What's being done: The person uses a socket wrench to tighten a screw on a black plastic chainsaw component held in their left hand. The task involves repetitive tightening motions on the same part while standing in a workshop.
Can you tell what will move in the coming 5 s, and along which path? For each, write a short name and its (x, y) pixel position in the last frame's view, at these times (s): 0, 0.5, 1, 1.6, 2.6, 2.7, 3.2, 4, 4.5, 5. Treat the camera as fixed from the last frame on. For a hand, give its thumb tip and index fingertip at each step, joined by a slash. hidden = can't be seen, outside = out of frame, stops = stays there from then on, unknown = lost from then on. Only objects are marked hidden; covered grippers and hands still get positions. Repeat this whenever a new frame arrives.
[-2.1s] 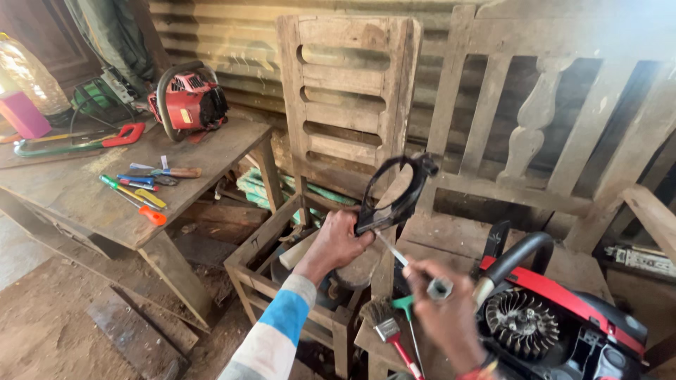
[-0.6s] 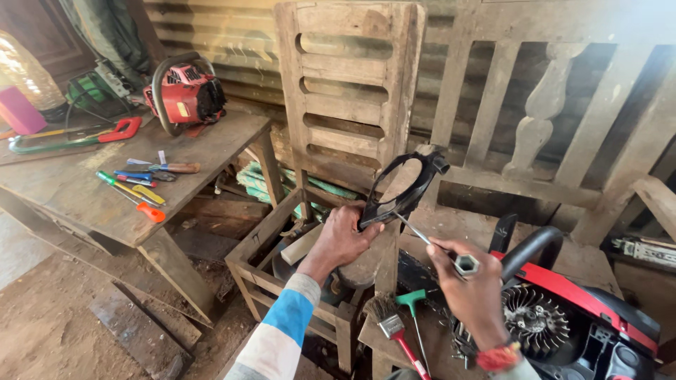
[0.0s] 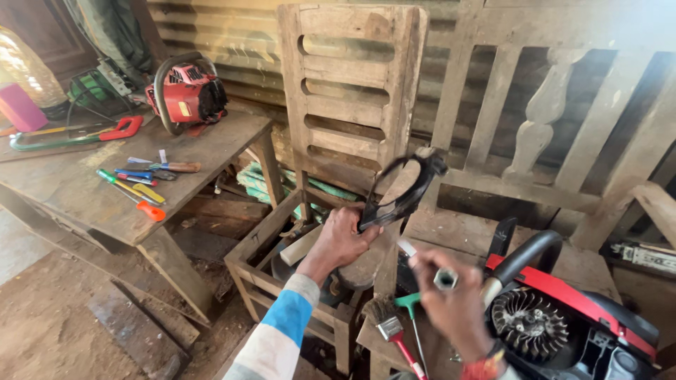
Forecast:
black plastic ring-shaped chainsaw cover: (401, 191) (396, 191) (395, 191) (400, 190) (404, 193) (403, 194) (396, 188) (395, 184) (423, 197) (403, 194)
metal socket wrench with screwdriver tip: (438, 274) (436, 281) (438, 281) (448, 262) (448, 251) (430, 264) (459, 256) (455, 256) (456, 262) (451, 264)
left hand: (378, 229)/(372, 223) (377, 229)/(371, 221) (378, 230)/(368, 225) (379, 232)/(367, 226) (381, 230)/(373, 218) (380, 229)/(372, 222) (376, 228)/(369, 223) (374, 220)/(354, 210) (380, 215)/(373, 201) (383, 227)/(382, 205)
right hand: (419, 262)/(415, 258) (416, 267)/(416, 259) (418, 267)/(417, 264) (425, 251)/(422, 243) (423, 249)/(422, 251) (405, 257)/(406, 255) (431, 249)/(429, 240) (430, 247)/(430, 239) (428, 254)/(427, 247) (426, 257)/(422, 253)

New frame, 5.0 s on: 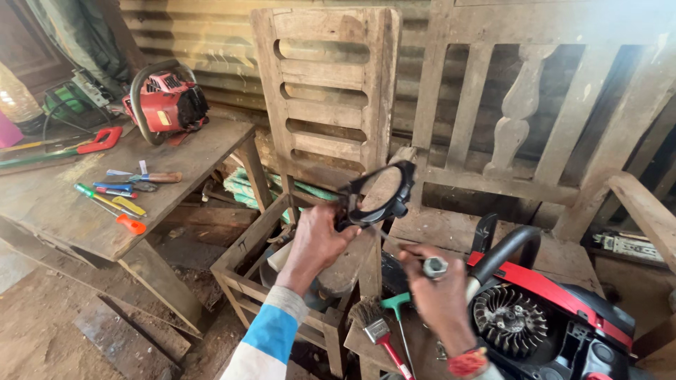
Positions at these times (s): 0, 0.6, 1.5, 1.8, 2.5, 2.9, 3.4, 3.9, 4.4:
metal socket wrench with screwdriver tip: (429, 264) (427, 258) (421, 269) (414, 273) (398, 278) (401, 271) (415, 272) (409, 275) (415, 271)
left hand: (359, 229)/(358, 207) (356, 226)/(348, 208) (362, 228)/(354, 210) (358, 229)/(352, 207) (357, 228)/(352, 211) (355, 230)/(348, 224) (355, 229)/(340, 226) stops
right hand: (404, 258)/(400, 254) (409, 250)/(401, 247) (394, 258)/(388, 260) (394, 264)/(389, 255) (382, 270)/(379, 260) (379, 265)/(374, 259) (392, 260)/(386, 254) (384, 267)/(379, 261) (390, 263)/(387, 259)

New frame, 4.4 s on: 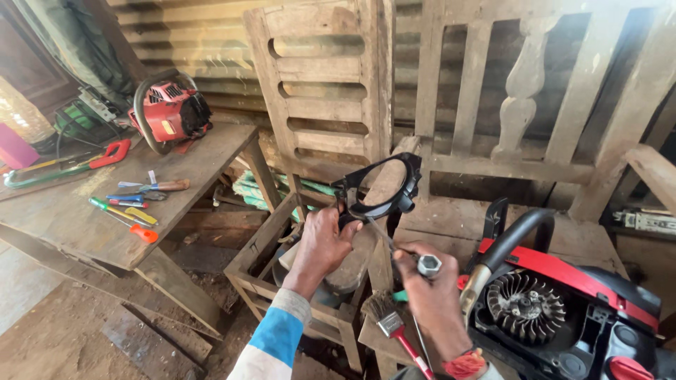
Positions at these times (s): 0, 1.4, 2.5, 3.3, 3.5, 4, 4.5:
metal socket wrench with screwdriver tip: (423, 261) (417, 260) (407, 266) (424, 260) (422, 262) (420, 267) (412, 261)

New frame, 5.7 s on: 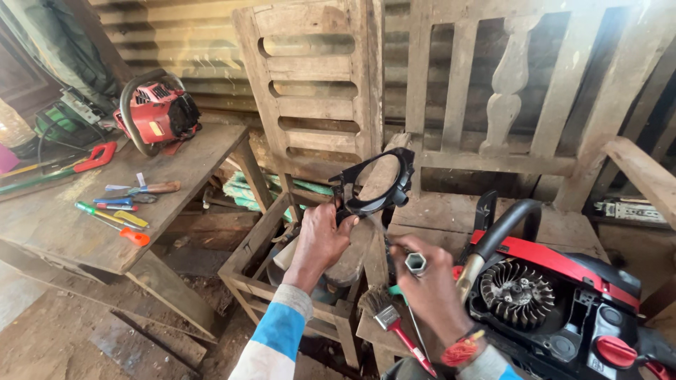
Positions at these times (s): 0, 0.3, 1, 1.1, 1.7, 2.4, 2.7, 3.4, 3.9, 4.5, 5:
metal socket wrench with screwdriver tip: (411, 259) (416, 254) (423, 241) (418, 243) (428, 239) (427, 241) (427, 246) (427, 244) (419, 243) (421, 233) (423, 236)
left hand: (357, 219)/(338, 225) (356, 219)/(339, 220) (356, 217)/(339, 215) (356, 217)/(341, 213) (355, 216)/(339, 216) (357, 217)/(345, 209) (357, 218)/(346, 205) (356, 218)/(345, 212) (355, 216)/(343, 214) (355, 218)/(347, 212) (357, 216)/(346, 207)
right hand: (396, 254)/(389, 247) (403, 250)/(397, 245) (396, 241)/(395, 239) (395, 241)/(393, 237) (410, 243)/(401, 235) (408, 242)/(398, 233) (399, 245)/(394, 245) (397, 243)/(396, 235) (397, 247)/(392, 239) (402, 237)/(395, 234) (404, 241)/(398, 234)

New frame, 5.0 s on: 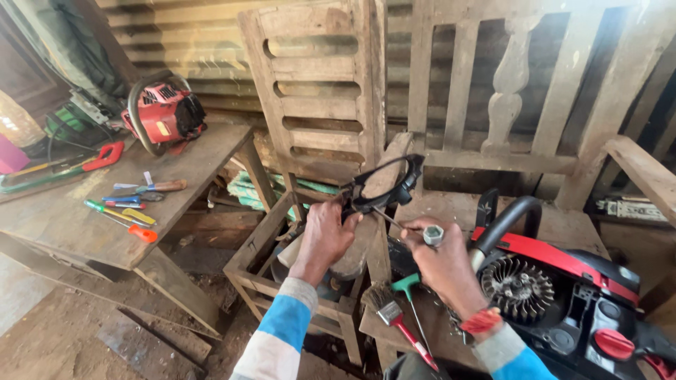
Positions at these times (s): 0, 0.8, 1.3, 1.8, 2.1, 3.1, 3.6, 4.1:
metal socket wrench with screwdriver tip: (426, 233) (401, 239) (395, 253) (409, 241) (431, 240) (421, 245) stops
left hand: (361, 213)/(350, 205) (358, 216)/(348, 209) (358, 212)/(350, 202) (358, 215)/(352, 193) (357, 215)/(346, 189) (358, 215)/(356, 191) stops
right hand: (407, 238)/(401, 231) (402, 245)/(392, 243) (402, 264)/(392, 235) (402, 240)/(399, 239) (406, 236)/(402, 232) (404, 246)/(397, 240) stops

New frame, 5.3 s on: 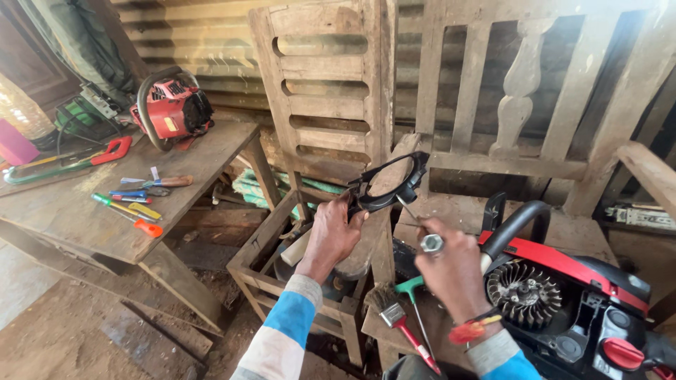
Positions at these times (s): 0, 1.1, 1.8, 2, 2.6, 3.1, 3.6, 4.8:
black plastic ring-shaped chainsaw cover: (389, 183) (388, 182) (389, 183) (398, 190) (360, 183) (366, 182) (370, 178) (376, 180)
metal socket wrench with screwdriver tip: (428, 239) (432, 242) (434, 268) (434, 263) (413, 256) (407, 258) (421, 246) (411, 254)
left hand: (366, 212)/(359, 198) (366, 211)/(356, 201) (369, 203)/(363, 200) (377, 207)/(367, 204) (349, 225)/(352, 199) (357, 227)/(341, 220) (364, 223)/(362, 195) (363, 209)/(357, 196)
right hand: (424, 242)/(417, 230) (409, 236)/(405, 229) (416, 249)/(415, 232) (418, 244)/(419, 229) (400, 246)/(396, 232) (396, 248)/(391, 237) (405, 240)/(404, 231) (395, 245)/(393, 240)

